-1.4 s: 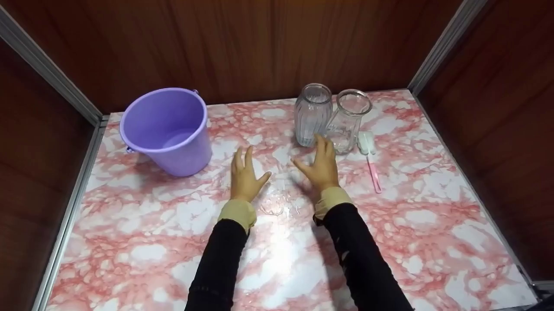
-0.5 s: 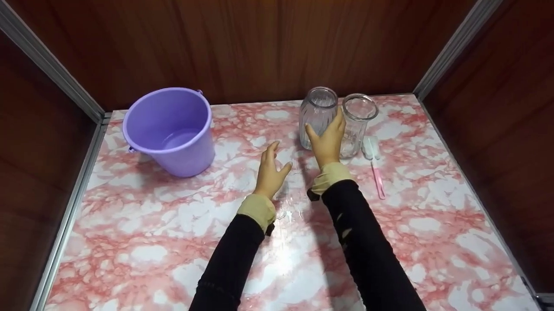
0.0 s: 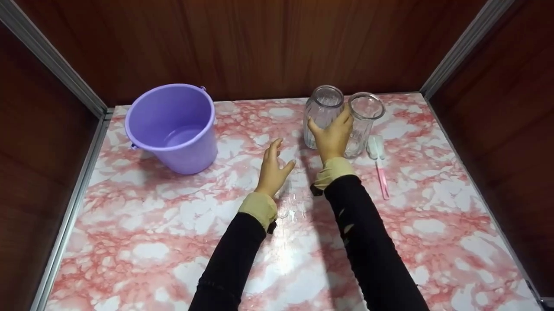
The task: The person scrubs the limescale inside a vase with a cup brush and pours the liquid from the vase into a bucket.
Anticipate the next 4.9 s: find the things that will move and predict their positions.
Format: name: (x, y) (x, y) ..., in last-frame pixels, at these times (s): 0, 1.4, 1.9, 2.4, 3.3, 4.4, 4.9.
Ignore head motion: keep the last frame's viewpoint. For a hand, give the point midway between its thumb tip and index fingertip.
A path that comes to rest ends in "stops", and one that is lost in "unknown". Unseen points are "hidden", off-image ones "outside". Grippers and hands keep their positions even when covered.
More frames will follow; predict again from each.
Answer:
ribbed gray glass vase: (323, 117) (322, 116) (317, 122) (306, 133) (285, 149) (277, 155) (275, 157)
left hand: (293, 147) (295, 139) (295, 138) (294, 140) (281, 145) (277, 152) (278, 153)
right hand: (331, 108) (328, 109) (324, 114) (317, 125) (294, 145) (283, 153) (293, 155)

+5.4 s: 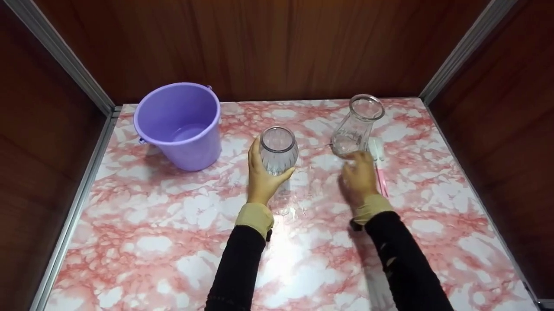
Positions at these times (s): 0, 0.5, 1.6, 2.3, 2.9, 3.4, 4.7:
pink-handled sponge cup brush: (378, 167) (378, 167) (379, 166) (387, 157) (392, 151) (383, 157) (344, 137)
right hand: (349, 157) (385, 167) (388, 169) (395, 155) (416, 141) (412, 135) (376, 116)

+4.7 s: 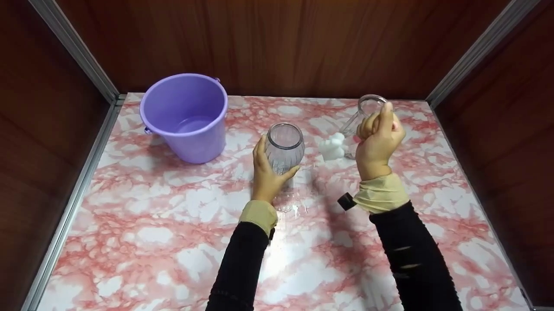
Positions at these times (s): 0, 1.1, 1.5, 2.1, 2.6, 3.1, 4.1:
pink-handled sponge cup brush: (354, 136) (319, 119) (313, 125) (301, 129) (293, 138) (292, 140) (287, 142)
right hand: (388, 117) (357, 98) (339, 100) (325, 105) (308, 118) (302, 119) (296, 124)

